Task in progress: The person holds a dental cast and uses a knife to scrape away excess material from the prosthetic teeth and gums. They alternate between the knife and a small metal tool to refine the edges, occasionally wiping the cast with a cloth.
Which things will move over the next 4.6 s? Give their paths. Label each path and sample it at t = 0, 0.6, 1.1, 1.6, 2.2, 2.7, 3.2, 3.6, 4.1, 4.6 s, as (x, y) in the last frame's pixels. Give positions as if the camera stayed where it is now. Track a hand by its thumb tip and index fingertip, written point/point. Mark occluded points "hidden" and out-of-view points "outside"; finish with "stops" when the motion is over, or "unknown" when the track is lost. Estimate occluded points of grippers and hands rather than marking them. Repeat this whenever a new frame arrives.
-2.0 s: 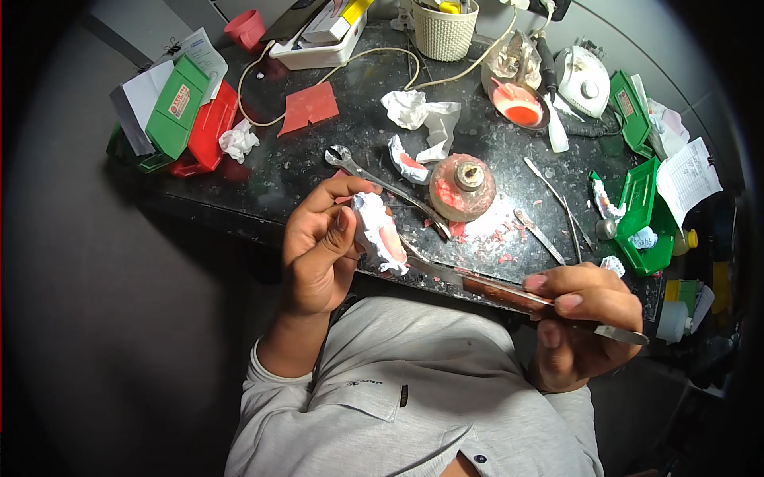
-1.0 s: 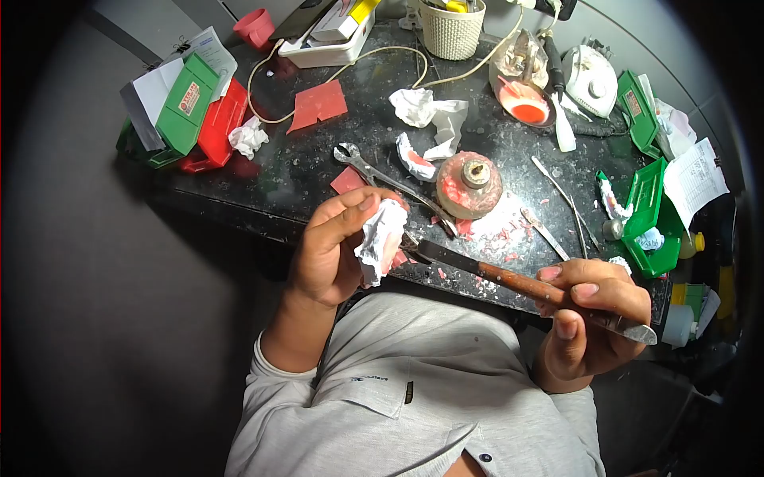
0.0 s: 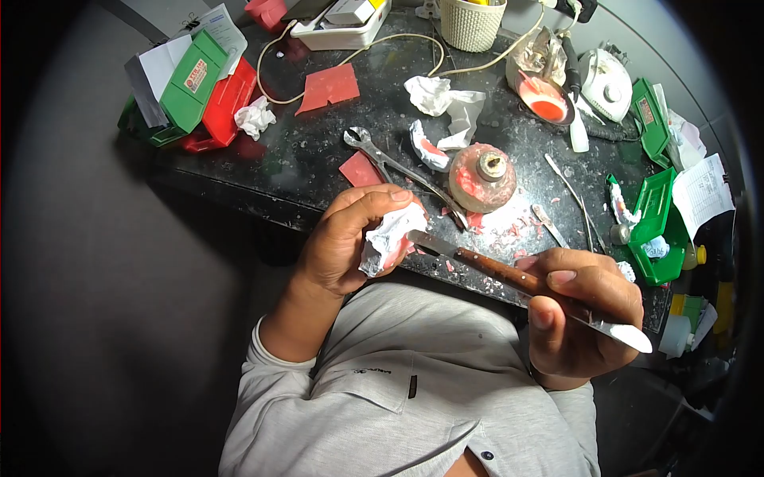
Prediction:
white dental cast with pink wax and teeth: (392, 238) (391, 235) (390, 233) (391, 233) (383, 220) (383, 205) (398, 205) (422, 232) (430, 242) (433, 241)
wooden-handled wax knife: (519, 280) (501, 303) (497, 302) (502, 287) (614, 255) (636, 244) stops
left hand: (393, 188)/(411, 217) (390, 184)/(414, 212) (387, 181)/(410, 210) (388, 178)/(410, 206) (357, 164)/(414, 180) (346, 163)/(388, 155) (352, 159)/(388, 142) (354, 175)/(417, 151) (366, 191)/(409, 165) (392, 208)/(409, 164)
right hand: (508, 298)/(561, 273) (496, 327)/(543, 290) (490, 340)/(541, 290) (497, 308)/(546, 284) (649, 281)/(655, 253) (661, 265)/(670, 247) (646, 245)/(654, 235) (643, 250)/(651, 240) stops

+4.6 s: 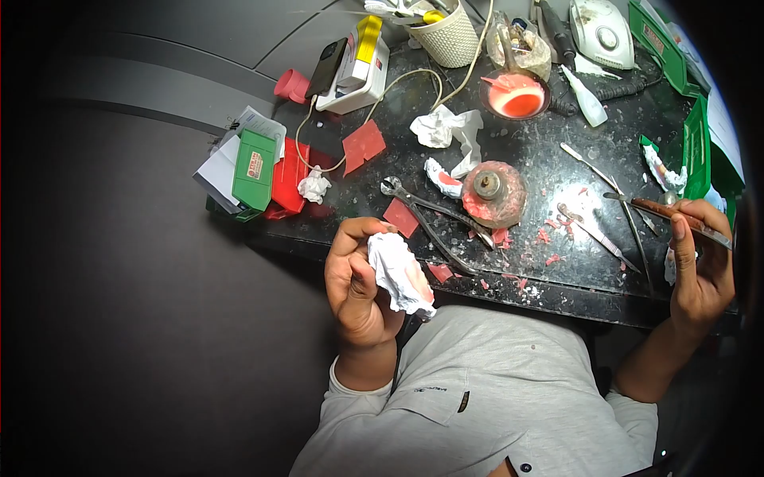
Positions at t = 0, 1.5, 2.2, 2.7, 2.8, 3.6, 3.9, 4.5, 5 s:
white dental cast with pink wax and teeth: (400, 274) (402, 243) (398, 243) (391, 239) (390, 236) (445, 161) (465, 158) (470, 177) (416, 250)
left hand: (344, 262)/(381, 219) (406, 269)/(352, 245) (403, 269)/(346, 236) (378, 259)/(341, 223) (380, 254)/(342, 219) (438, 168)/(423, 140) (456, 170)/(448, 139) (451, 182)/(462, 159) (360, 246)/(366, 201)

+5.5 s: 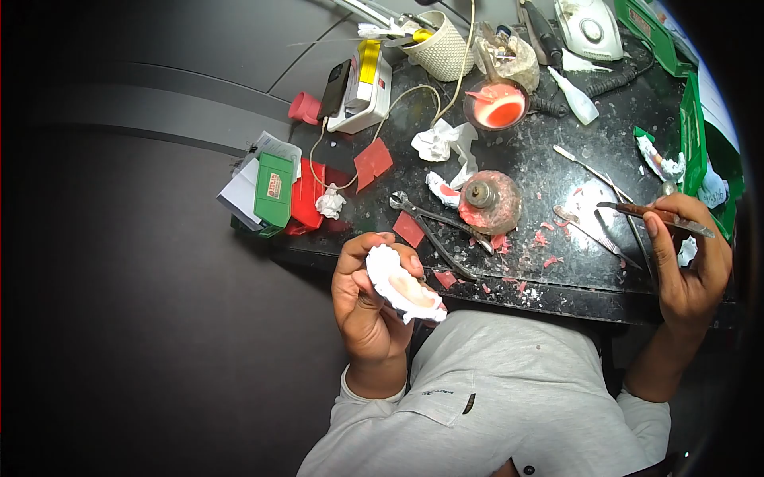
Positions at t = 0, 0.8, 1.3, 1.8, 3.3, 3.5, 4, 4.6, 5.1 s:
white dental cast with pink wax and teeth: (403, 286) (400, 297) (400, 296) (399, 303) (413, 312) (416, 293) (427, 297) (401, 296) (386, 297)
wooden-handled wax knife: (652, 215) hidden hidden hidden (636, 219) (638, 215) (566, 235) (509, 237) (509, 237)
left hand: (336, 272)/(366, 229) (329, 276)/(374, 236) (320, 278)/(364, 238) (334, 291)/(370, 241) (386, 269)/(434, 248) (375, 261)/(434, 226) (411, 330)/(450, 244) (405, 334)/(403, 237) (423, 333)/(367, 247)

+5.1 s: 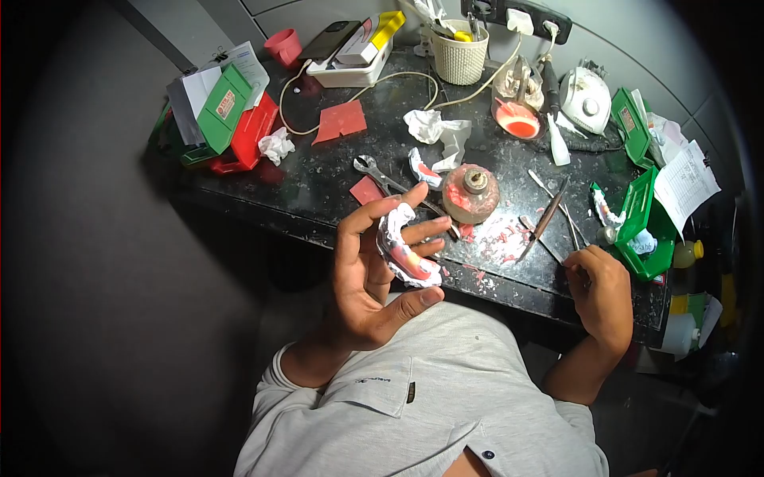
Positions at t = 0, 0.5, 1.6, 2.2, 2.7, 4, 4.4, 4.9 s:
white dental cast with pink wax and teeth: (405, 248) (405, 246) (430, 259) (441, 266) (439, 263) (440, 261) stops
flat steel scalpel: (546, 244) (566, 248) (566, 292) (537, 311) (535, 307) (530, 294) (532, 285) (530, 286)
left hand: (445, 294)/(391, 187) (439, 285)/(394, 189) (453, 287)/(416, 202) (460, 292)/(434, 211) (457, 289)/(432, 206) (464, 294)/(435, 207) (468, 296)/(439, 206) (464, 285)/(433, 208)
right hand: (574, 272)/(573, 262) (595, 268)/(594, 254) (542, 286)/(543, 271) (499, 305)/(496, 291) (497, 297)/(493, 283) (494, 289)/(488, 283) (505, 289)/(495, 285) (498, 285)/(492, 275)

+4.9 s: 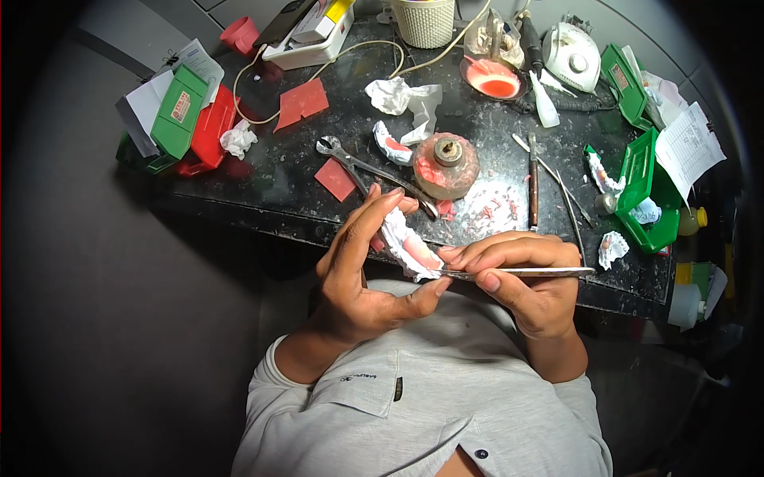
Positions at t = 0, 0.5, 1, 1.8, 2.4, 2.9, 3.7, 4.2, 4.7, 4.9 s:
white dental cast with pink wax and teeth: (411, 246) (387, 256) (394, 268) (397, 262) (399, 261) (399, 259) (403, 258) (385, 240) (413, 256) (416, 255)
flat steel scalpel: (519, 272) (552, 237) (544, 281) (490, 325) (500, 315) (497, 327) (504, 309) (609, 248) (587, 266) (572, 267)
left hand: (441, 276)/(395, 190) (372, 281)/(410, 199) (356, 263)/(423, 244) (371, 268)/(421, 235) (375, 268)/(425, 232) (369, 261)/(423, 225) (373, 264)/(425, 218) (301, 210)/(424, 214) (414, 305)/(430, 193) (440, 320)/(412, 188)
right hand: (479, 276)/(471, 264) (547, 234)/(528, 220) (517, 279)/(531, 261) (437, 296)/(437, 282) (438, 291)/(440, 275) (432, 302)/(434, 287) (443, 285)/(445, 268) (619, 266)/(593, 225) (543, 283)/(535, 249) (518, 277)/(529, 244)

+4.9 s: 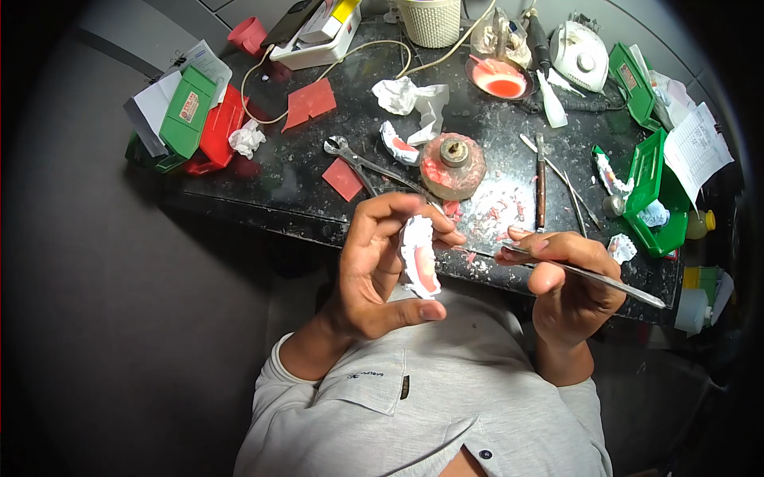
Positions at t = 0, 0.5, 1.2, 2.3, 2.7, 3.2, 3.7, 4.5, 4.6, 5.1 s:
white dental cast with pink wax and teeth: (419, 256) (410, 265) (409, 278) (409, 273) (408, 274) (414, 278) (408, 293) (407, 298) (405, 295) (393, 255)
flat steel scalpel: (575, 271) (535, 299) (494, 342) (503, 334) (502, 334) (525, 317) (513, 314) (503, 318) (501, 316) (556, 260)
left hand: (442, 321)/(416, 189) (460, 275)/(394, 239) (448, 273)/(396, 258) (451, 275)/(396, 251) (446, 272)/(395, 251) (453, 283)/(400, 247) (432, 334)/(413, 241) (428, 346)/(408, 246) (428, 343)/(410, 246) (387, 294)/(410, 217)
right hand: (521, 280)/(533, 247) (475, 270)/(488, 247) (439, 297)/(440, 282) (446, 295)/(448, 281) (445, 298)/(448, 281) (459, 283)/(464, 267) (447, 308)/(451, 287) (438, 306)/(438, 288) (436, 304)/(437, 284) (527, 245)/(512, 234)

